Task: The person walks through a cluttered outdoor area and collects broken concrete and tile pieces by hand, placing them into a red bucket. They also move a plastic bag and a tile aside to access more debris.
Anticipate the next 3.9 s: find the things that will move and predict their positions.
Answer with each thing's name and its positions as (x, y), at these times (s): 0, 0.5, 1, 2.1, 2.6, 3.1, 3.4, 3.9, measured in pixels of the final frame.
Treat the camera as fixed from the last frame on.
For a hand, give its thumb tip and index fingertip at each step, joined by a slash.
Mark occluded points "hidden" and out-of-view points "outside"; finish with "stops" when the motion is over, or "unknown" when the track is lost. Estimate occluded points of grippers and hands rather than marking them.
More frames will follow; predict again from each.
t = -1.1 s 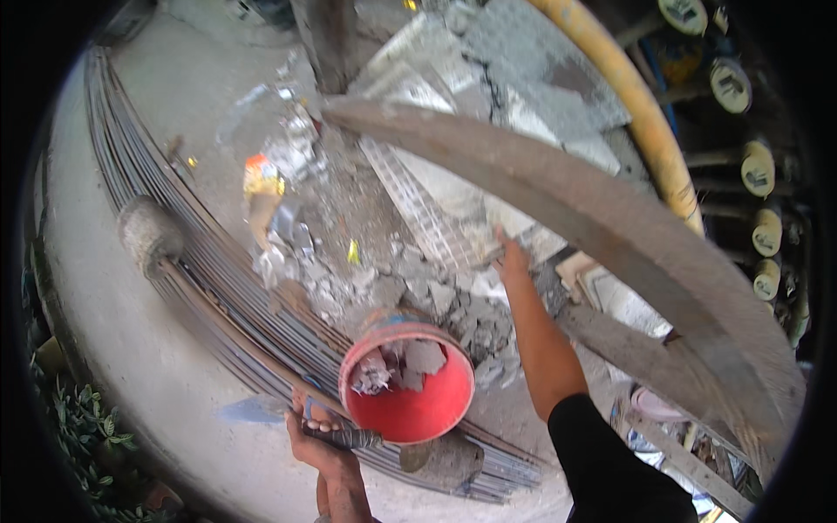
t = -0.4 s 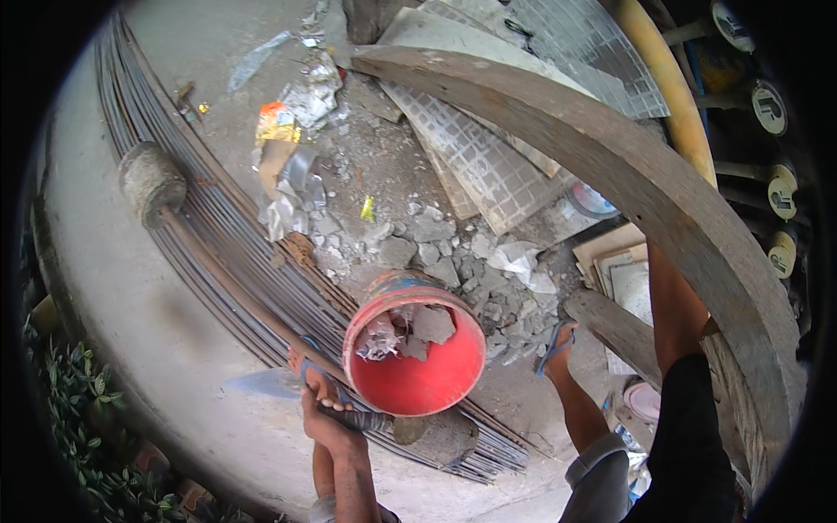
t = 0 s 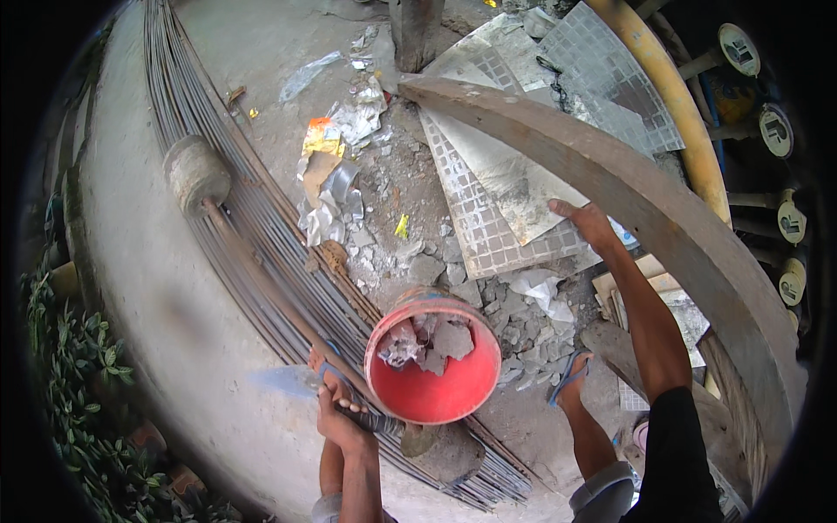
pair of tiles, one plain beige and one grid-backed: (504, 196) (576, 332) (613, 497) (654, 282) (647, 292) (658, 332) stops
metal trowel with dark handle: (318, 390) (288, 356) (348, 420) (345, 419) (356, 415) (347, 397) (483, 376) (598, 504)
left hand: (319, 389)/(332, 387) (300, 360)/(306, 366) (356, 415)/(362, 420) (359, 419)/(365, 410) (365, 416)/(375, 412) (343, 411)/(366, 401) (414, 427)/(389, 394) (397, 368)/(385, 350)
right hand: (559, 210)/(571, 201) (628, 404)/(646, 396) outside (729, 383)/(734, 377) (708, 384)/(712, 381) (488, 421)/(495, 403) (452, 430)/(466, 405) outside

